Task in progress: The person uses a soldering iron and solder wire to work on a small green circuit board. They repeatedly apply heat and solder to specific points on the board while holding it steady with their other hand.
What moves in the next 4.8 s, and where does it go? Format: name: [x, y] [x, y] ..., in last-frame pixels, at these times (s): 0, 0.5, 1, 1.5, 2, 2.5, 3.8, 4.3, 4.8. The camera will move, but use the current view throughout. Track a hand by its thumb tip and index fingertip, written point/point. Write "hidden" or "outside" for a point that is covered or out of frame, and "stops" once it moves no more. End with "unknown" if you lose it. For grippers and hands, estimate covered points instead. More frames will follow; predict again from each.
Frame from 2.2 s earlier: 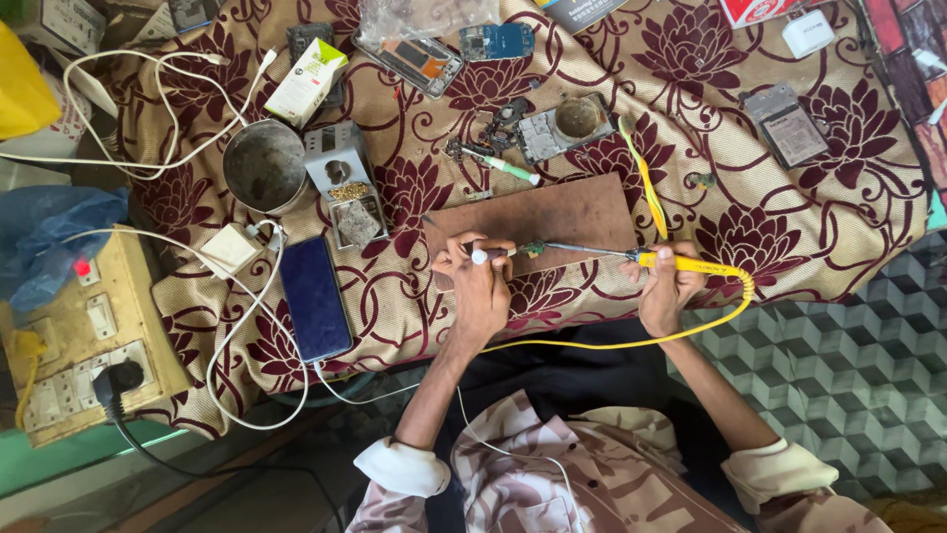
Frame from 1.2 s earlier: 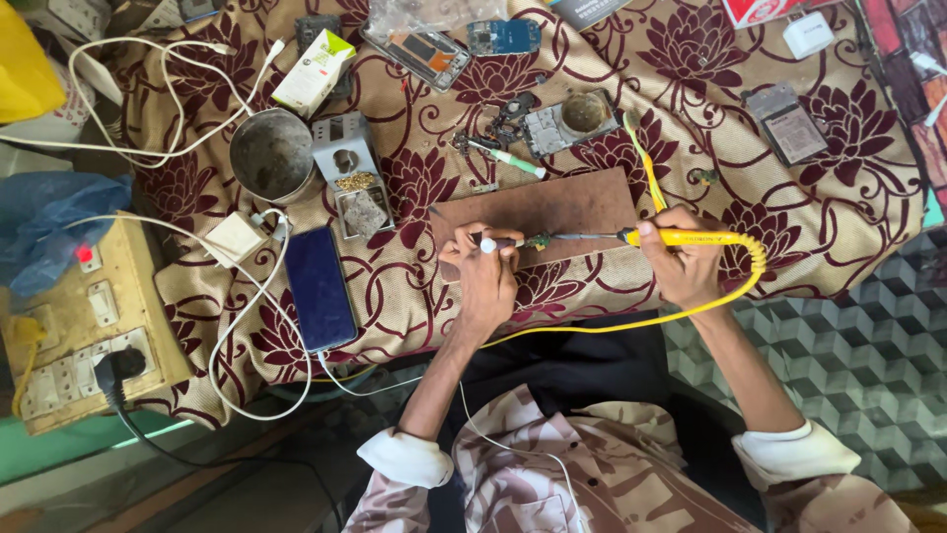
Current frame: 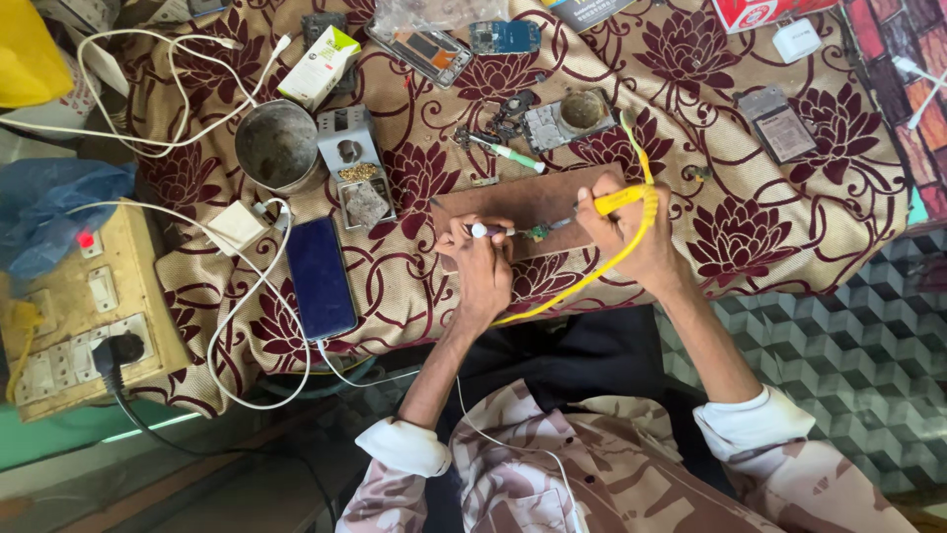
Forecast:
yellow soldering iron: [602, 206] [595, 211] [618, 213] [603, 212] [617, 200] [684, 182] [645, 144] [648, 243] [636, 252]
right hand: [580, 195]/[608, 217] [575, 196]/[595, 220] [600, 198]/[614, 225] [581, 209]/[604, 219] [598, 196]/[612, 201] [686, 177]/[688, 176] [649, 150]/[653, 134] [675, 239]/[657, 236] [656, 246]/[646, 243]

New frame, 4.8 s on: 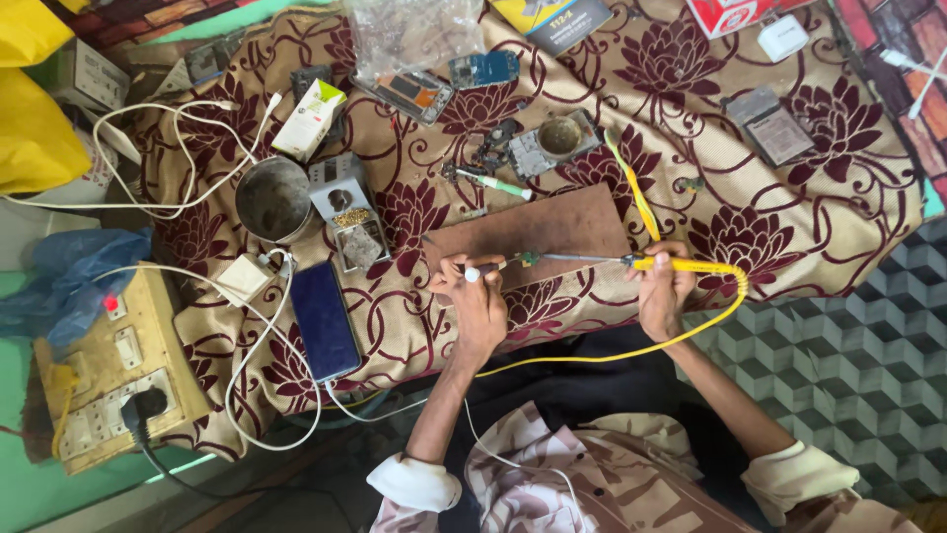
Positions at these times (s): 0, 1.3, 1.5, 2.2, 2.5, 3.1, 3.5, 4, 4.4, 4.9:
right hand: [662, 255]/[652, 252] [666, 255]/[654, 254] [665, 255]/[653, 253] [659, 255]/[660, 263] [658, 251]/[663, 264] [681, 244]/[672, 248] [662, 248]/[655, 251] [667, 247]/[660, 248] [667, 246]/[661, 248] [662, 249]/[664, 259]

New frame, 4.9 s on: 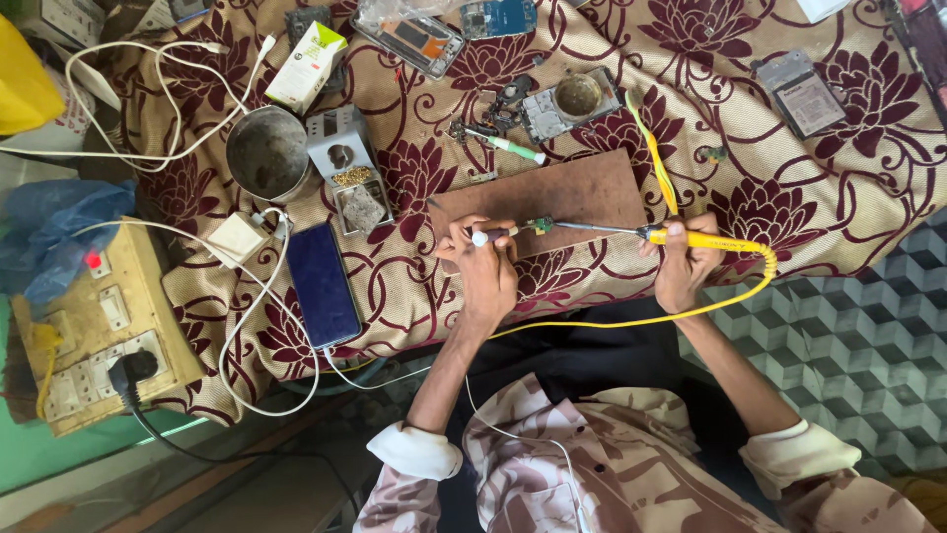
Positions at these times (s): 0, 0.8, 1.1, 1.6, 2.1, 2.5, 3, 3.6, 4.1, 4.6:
left hand: [500, 245]/[506, 227] [501, 238]/[508, 226] [496, 238]/[503, 223] stops
right hand: [673, 224]/[675, 234] [694, 228]/[676, 225] [708, 222]/[680, 222] [708, 219]/[677, 215] [701, 222]/[671, 217] stops

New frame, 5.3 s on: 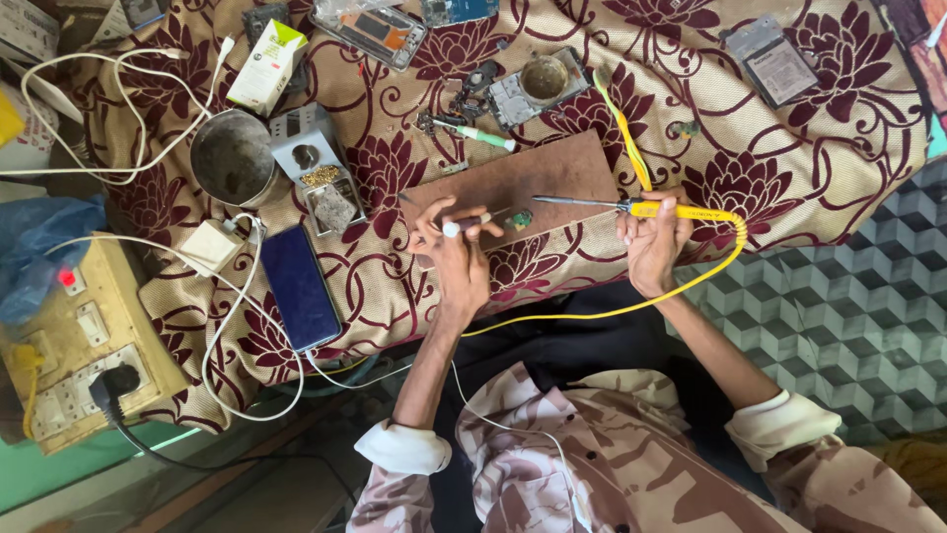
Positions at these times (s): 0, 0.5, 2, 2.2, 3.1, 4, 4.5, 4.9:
yellow soldering iron: [639, 209] [640, 212] [641, 217] [642, 216] [651, 210] [639, 214] [616, 196] [603, 173]
left hand: [465, 228]/[477, 211] [471, 224]/[480, 216] [477, 230]/[486, 215] [482, 234]/[491, 210] [491, 221]/[493, 214] [488, 220]/[493, 217] stops
right hand: [674, 202]/[649, 201] [677, 203]/[651, 204] [672, 205]/[653, 211] [668, 204]/[654, 209] [677, 195]/[669, 207] [655, 199]/[654, 215] [616, 180]/[623, 194] [596, 162]/[616, 176]

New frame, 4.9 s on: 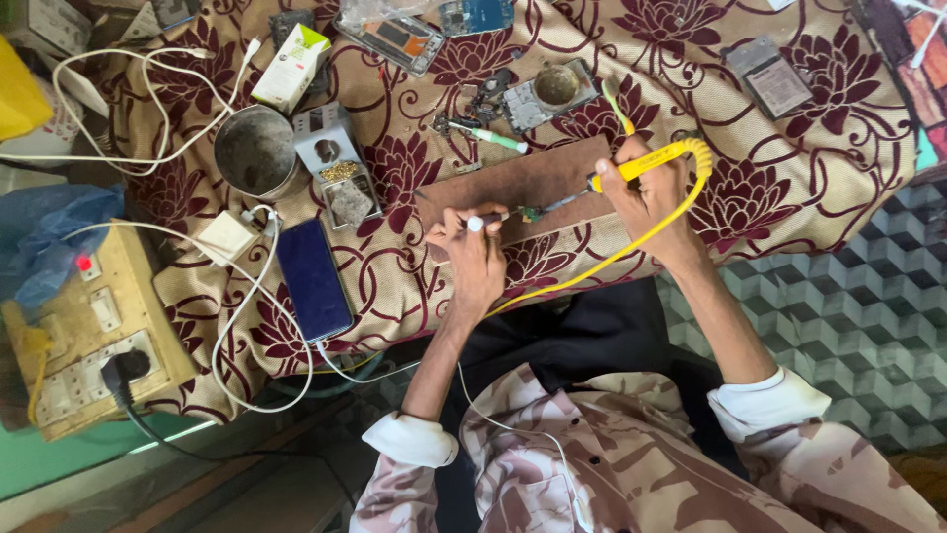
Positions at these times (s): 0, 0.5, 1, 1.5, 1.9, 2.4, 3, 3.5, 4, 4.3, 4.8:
yellow soldering iron: [610, 178] [605, 173] [604, 169] [593, 164] [596, 165] [600, 206] [646, 188] [621, 85] [627, 85] [619, 85] [611, 82]
right hand: [603, 166]/[621, 180] [584, 176]/[606, 168] [581, 183]/[594, 176] [572, 185]/[582, 172] [577, 182]/[586, 166] [588, 217]/[602, 203] [667, 176]/[659, 184] [628, 71]/[628, 86] [641, 68]/[645, 79] [628, 67]/[632, 78] [617, 64]/[621, 80]

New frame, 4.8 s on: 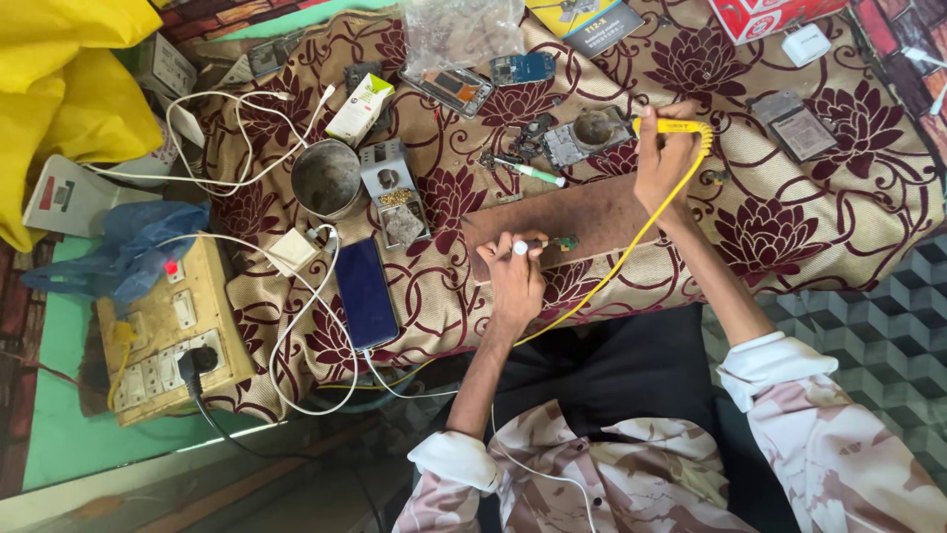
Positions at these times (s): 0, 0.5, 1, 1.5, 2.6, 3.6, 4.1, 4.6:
yellow soldering iron: [642, 126] [650, 131] [686, 162] [692, 235] [671, 256] [675, 264] [678, 255] [674, 256]
right hand: [648, 110]/[652, 125] [661, 114]/[667, 132] [688, 166]/[696, 153] [723, 225]/[700, 227] [697, 246]/[683, 248] [696, 250]/[690, 258] [706, 242]/[691, 248] [697, 242]/[687, 252]

